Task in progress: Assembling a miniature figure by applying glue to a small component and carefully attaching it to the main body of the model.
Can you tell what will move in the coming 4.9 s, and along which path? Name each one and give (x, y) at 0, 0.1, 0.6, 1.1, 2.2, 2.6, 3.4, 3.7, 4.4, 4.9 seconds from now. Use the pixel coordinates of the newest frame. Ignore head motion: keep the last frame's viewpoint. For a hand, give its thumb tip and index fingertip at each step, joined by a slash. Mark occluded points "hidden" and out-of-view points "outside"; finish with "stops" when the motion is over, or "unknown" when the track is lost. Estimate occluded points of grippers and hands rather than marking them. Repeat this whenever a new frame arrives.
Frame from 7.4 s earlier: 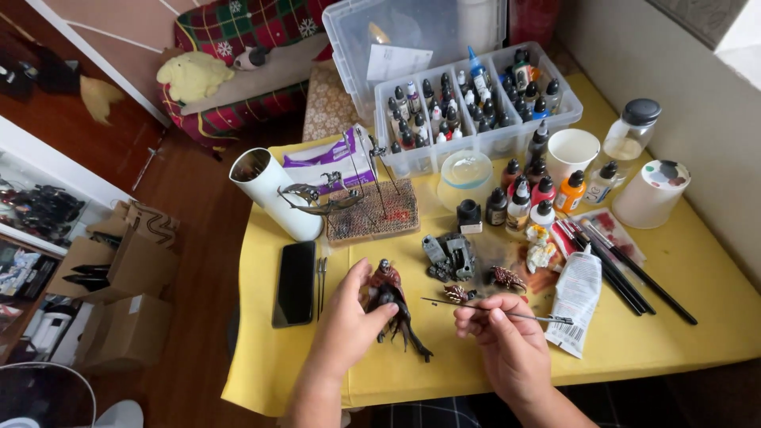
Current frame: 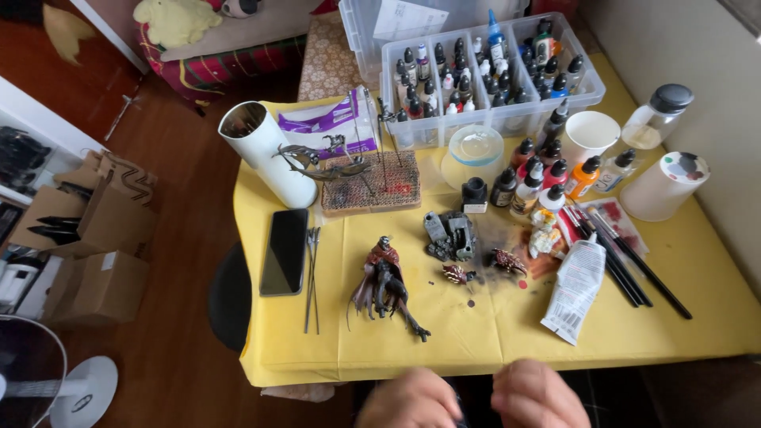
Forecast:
small spiky red miniature part: (457, 275) (457, 275) (457, 275) hidden (476, 348) (475, 340) (492, 334) (476, 326) (494, 322) (518, 338)
silver glue tube: (575, 289) (575, 289) (575, 289) (575, 289) (575, 289) (575, 289) (575, 289) (587, 297) (662, 316) (723, 375)
left hand: (438, 415)/outside (394, 356)/(400, 347) (396, 280)/(365, 225) (395, 280)/(368, 231) (465, 351)/(478, 339) (476, 357)/(475, 323) (496, 348)/(500, 317) (474, 335)/(495, 318) (525, 331)/(523, 317) (533, 353)/(532, 318)
right hand: (496, 409)/(492, 401) (501, 367)/(505, 356) (459, 284)/(461, 270) (462, 282)/(458, 274) (488, 375)/(489, 361) (483, 368)/(494, 354) (585, 302)/(550, 281) (571, 305)/(562, 288) (655, 313)/(641, 290) (657, 378)/(674, 356)

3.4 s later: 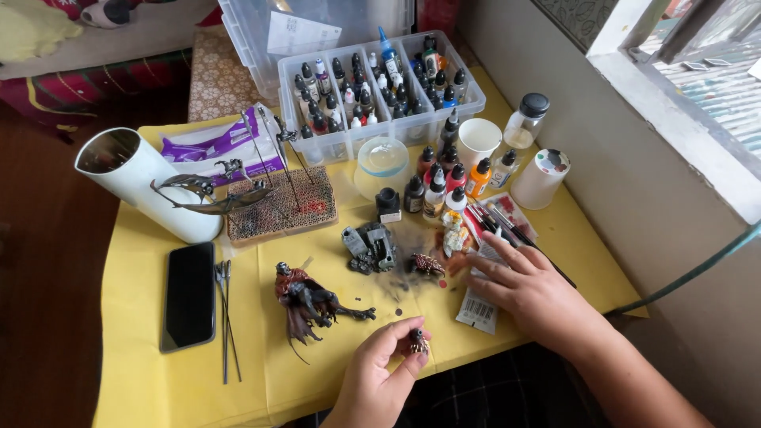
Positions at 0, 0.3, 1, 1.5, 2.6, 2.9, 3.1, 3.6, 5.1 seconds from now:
small spiky red miniature part: (417, 341) (401, 337) (415, 331) (439, 342) (441, 345) (440, 344) (440, 345) (442, 345) (435, 342)
silver glue tube: (485, 288) (489, 291) (547, 298) (591, 344) (566, 379) (566, 378) (566, 378) (565, 377) (557, 375)
left hand: (422, 354)/(423, 322) (401, 347)/(418, 325) (444, 334)/(440, 320) (453, 353)/(449, 320) (444, 352)/(435, 315) (442, 351)/(435, 315) (442, 351)/(435, 315) (443, 351)/(436, 316) (445, 354)/(446, 327)
right hand: (492, 293)/(461, 279) (482, 298)/(473, 284) (545, 292)/(533, 273) (553, 352)/(562, 329) (510, 361)/(526, 356) (510, 360)/(527, 356) stops

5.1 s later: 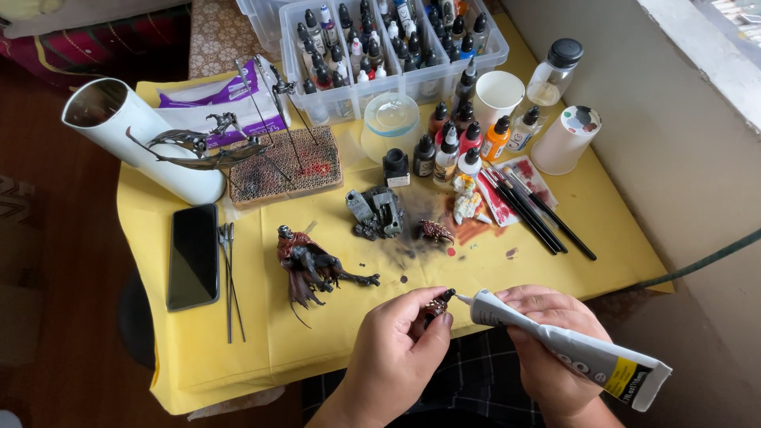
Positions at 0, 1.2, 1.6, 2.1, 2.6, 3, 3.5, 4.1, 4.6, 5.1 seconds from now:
small spiky red miniature part: (436, 307) (438, 313) (433, 314) (438, 306) (442, 306) (410, 296) (412, 297) (425, 300) (423, 310) (443, 295)
silver glue tube: (567, 345) (571, 340) (569, 335) (590, 334) (587, 333) (564, 321) (509, 270) (489, 266) stops
left hand: (447, 319)/(449, 291) (426, 302)/(460, 316) (424, 301)/(459, 322) (442, 316)/(440, 279) (439, 313)/(440, 285) (420, 312)/(421, 277) (403, 302)/(426, 290) (415, 308)/(431, 294) (416, 321)/(413, 311) (405, 360)/(406, 325)
right hand: (511, 324)/(528, 325) (513, 324)/(518, 323) (514, 315)/(519, 317) (537, 326)/(551, 315) (531, 326)/(545, 314) (516, 299)/(531, 297) (504, 262)/(496, 248) (519, 277)/(497, 248) (426, 338)/(437, 302) (454, 314)/(454, 286)

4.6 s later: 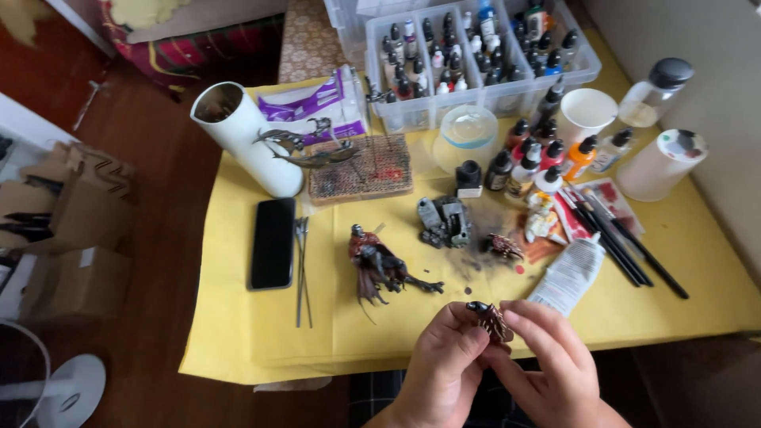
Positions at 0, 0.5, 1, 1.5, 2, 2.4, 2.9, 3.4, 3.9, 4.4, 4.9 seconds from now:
red-caped dark miniature figure: (380, 263) (380, 263) (380, 263) (380, 265) (381, 270) (386, 275) (389, 287) (389, 280) (382, 292) stops
small spiky red miniature part: (491, 321) (512, 310) (519, 301) (441, 256) (430, 264) (423, 262) (429, 259) (428, 258) (435, 290) (433, 295) (429, 289)
left hand: (483, 331)/(479, 322) (472, 368)/(470, 334) (330, 295)/(329, 283) (351, 260)/(341, 233) (353, 254)/(353, 232) (360, 263)/(365, 239) (359, 275)/(366, 259) (354, 267)/(369, 257) (343, 281)/(364, 250) (353, 287)/(372, 255) (358, 281)/(377, 259)
right hand: (491, 350)/(508, 315) (523, 330)/(525, 302) (539, 304)/(514, 302) (459, 259)/(450, 256) (441, 276)/(436, 253) (435, 271)/(428, 254) (436, 268)/(431, 252) (439, 268)/(435, 251) (440, 311)/(447, 282) (442, 307)/(446, 286) (439, 297)/(439, 278)

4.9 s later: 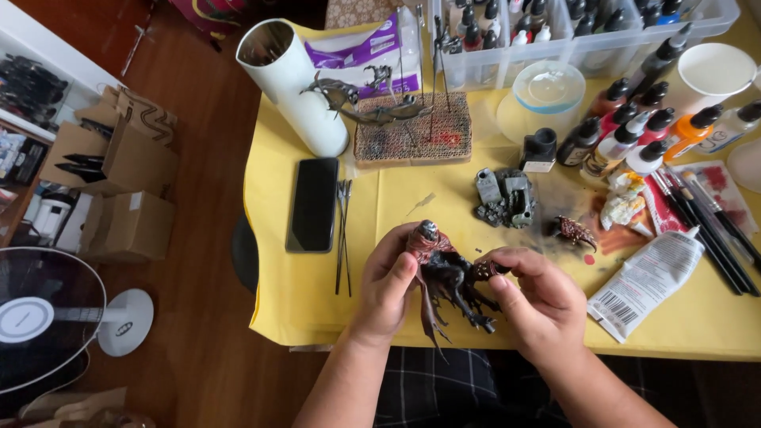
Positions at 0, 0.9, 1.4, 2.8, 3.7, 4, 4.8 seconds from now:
red-caped dark miniature figure: (442, 273) (447, 275) (447, 277) (479, 292) (481, 295) (483, 296) (488, 300)
small spiky red miniature part: (485, 271) (478, 261) (479, 261) (495, 284) (496, 286) (494, 285) (503, 288)
left hand: (411, 256)/(431, 232) (422, 256)/(435, 237) (423, 259)/(432, 241) (463, 266)/(459, 261) (468, 272)/(459, 265) stops
right hand: (497, 281)/(498, 259) (483, 272)/(487, 255) (483, 275)/(489, 255) (498, 301)/(503, 267) (498, 304)/(505, 269) (502, 303)/(504, 268) (506, 306)/(505, 272)

